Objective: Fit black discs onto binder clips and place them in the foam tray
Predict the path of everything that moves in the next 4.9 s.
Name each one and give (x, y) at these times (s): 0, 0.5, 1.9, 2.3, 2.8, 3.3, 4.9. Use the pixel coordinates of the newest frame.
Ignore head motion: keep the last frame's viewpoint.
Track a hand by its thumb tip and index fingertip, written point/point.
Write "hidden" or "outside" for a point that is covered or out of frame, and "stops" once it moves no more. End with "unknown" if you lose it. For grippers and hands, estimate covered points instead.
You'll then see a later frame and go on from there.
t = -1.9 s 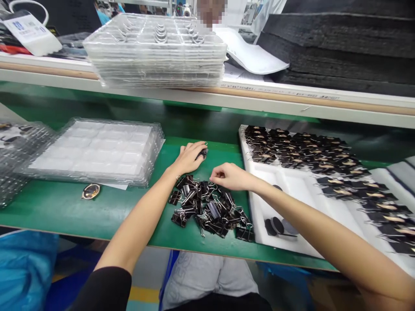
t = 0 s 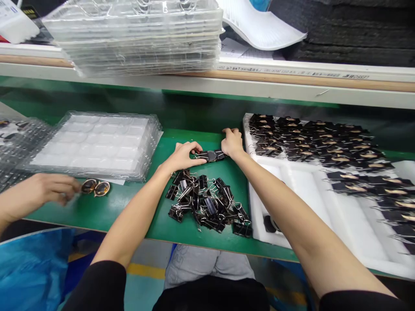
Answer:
gold watch case with black disc: (211, 156) (212, 156) (208, 154) (204, 154) (204, 153) (406, 195) hidden
black binder clip: (204, 155) (205, 156) (202, 151) (197, 149) (197, 150) (383, 191) hidden
black binder clip: (219, 155) (219, 155) (216, 154) (211, 155) (213, 155) outside hidden
left hand: (205, 161)/(202, 153) (206, 162)/(203, 154) (204, 153)/(199, 154) (205, 153)/(200, 151) (207, 155)/(202, 149) (205, 139)/(204, 141) (106, 195)/(94, 188)
right hand: (226, 140)/(222, 132) (227, 138)/(224, 131) (213, 160)/(209, 154) (205, 160)/(203, 153) (208, 161)/(208, 155) (394, 193)/(384, 185) unknown

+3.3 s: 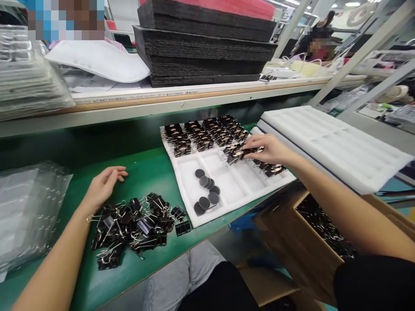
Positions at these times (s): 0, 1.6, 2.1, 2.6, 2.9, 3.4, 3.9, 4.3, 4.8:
gold watch case: hidden outside (53, 230) (138, 181) (140, 182) (139, 183) (139, 182) (131, 183) (129, 182)
black disc: hidden hidden (173, 187) (142, 179) (140, 181) (139, 182) (139, 181) (131, 182) (129, 181)
black binder clip: hidden hidden hidden hidden hidden (148, 205) (151, 187) (146, 174) (144, 175)
left hand: (118, 168)/(124, 170) outside (48, 240)/(21, 227) (135, 188)/(134, 172) (137, 188)/(136, 175) (136, 183)/(137, 182) (143, 193)/(141, 176) (135, 191)/(130, 179) (134, 189)/(129, 180)

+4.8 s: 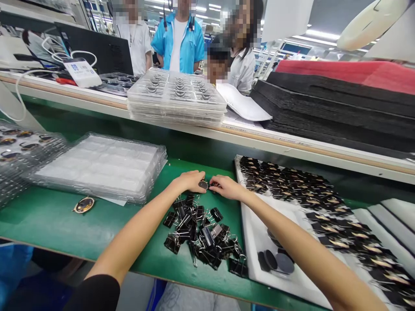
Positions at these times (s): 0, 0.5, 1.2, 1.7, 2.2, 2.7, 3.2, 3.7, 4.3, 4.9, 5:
black binder clip: (214, 186) (213, 188) (216, 185) (215, 187) (215, 186) (215, 186) (215, 186) (213, 183) (207, 182) (200, 182) (201, 184)
black binder clip: (216, 214) (216, 214) (216, 214) (216, 214) (216, 214) (216, 214) (216, 214) (216, 214) (215, 209) (219, 193) (220, 190)
left hand: (205, 193)/(203, 183) (205, 193)/(203, 182) (205, 193)/(202, 182) (205, 193)/(202, 182) (209, 193)/(205, 184) (212, 193)/(207, 184) (214, 193)/(208, 185) (211, 192)/(204, 182) (206, 181)/(204, 182) (198, 179)/(199, 177) (198, 181)/(197, 178)
right hand: (210, 188)/(210, 187) (214, 167)/(216, 175) (216, 159)/(218, 165) (221, 169)/(219, 163) (223, 173)/(220, 166) (223, 174)/(221, 168) (223, 174)/(222, 169) (223, 163)/(222, 160) (210, 212)/(208, 212) (216, 187)/(213, 187) (217, 192)/(215, 188)

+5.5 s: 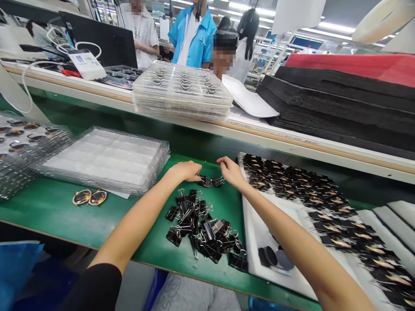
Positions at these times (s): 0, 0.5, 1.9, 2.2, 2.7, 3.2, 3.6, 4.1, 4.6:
gold watch case: (207, 182) (207, 182) (212, 182) (213, 178) (226, 189) (369, 235) (356, 255) hidden hidden
black disc: (207, 181) (207, 182) (212, 181) (213, 176) (226, 188) (371, 233) (358, 253) hidden hidden
black binder clip: (202, 180) (202, 180) (208, 181) (206, 177) (220, 184) (349, 233) (338, 248) hidden hidden
black binder clip: (217, 181) (218, 183) (218, 181) (221, 177) (234, 190) (388, 241) (374, 263) hidden hidden
left hand: (200, 181)/(197, 176) (198, 180)/(197, 181) (206, 183)/(201, 186) (206, 174)/(199, 181) (224, 180)/(211, 186) (212, 171)/(205, 174) (215, 173)/(205, 176) unknown
right hand: (222, 164)/(216, 162) (225, 169)/(221, 159) (224, 168)/(221, 163) (231, 155)/(224, 155) (230, 195)/(226, 186) (373, 243)/(360, 231) (355, 256)/(344, 247) (259, 251)/(253, 229) (241, 230)/(235, 219)

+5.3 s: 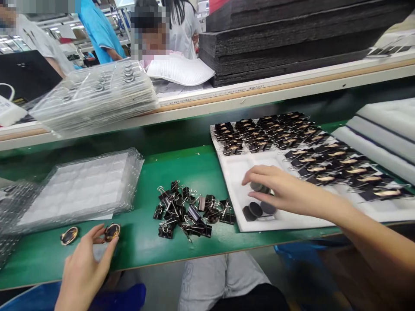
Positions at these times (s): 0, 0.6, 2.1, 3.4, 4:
gold watch case: (112, 232) (185, 168) (185, 166) (191, 173) (182, 168)
black disc: (257, 186) (244, 188) (185, 165) (190, 172) (182, 167)
black binder clip: hidden hidden (198, 170) (200, 171) (188, 163)
left hand: (115, 237)/(104, 223) (186, 171)/(185, 158) (185, 170)/(183, 158) (191, 178)/(189, 163) (186, 173)/(184, 159)
right hand: (248, 195)/(241, 189) (244, 185)/(242, 187) (191, 146)/(192, 145) (204, 152)/(200, 149) (190, 145)/(186, 144)

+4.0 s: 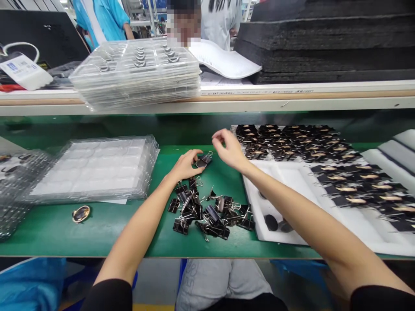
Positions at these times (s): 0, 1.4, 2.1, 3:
black binder clip: (207, 159) (194, 162) (192, 164) (198, 161)
left hand: (204, 169)/(204, 155) (193, 161)/(190, 162) (187, 159)/(182, 164) (193, 155)/(192, 166)
right hand: (215, 141)/(210, 139) (207, 149)/(208, 148) (209, 143)/(209, 143) (220, 147)/(219, 139)

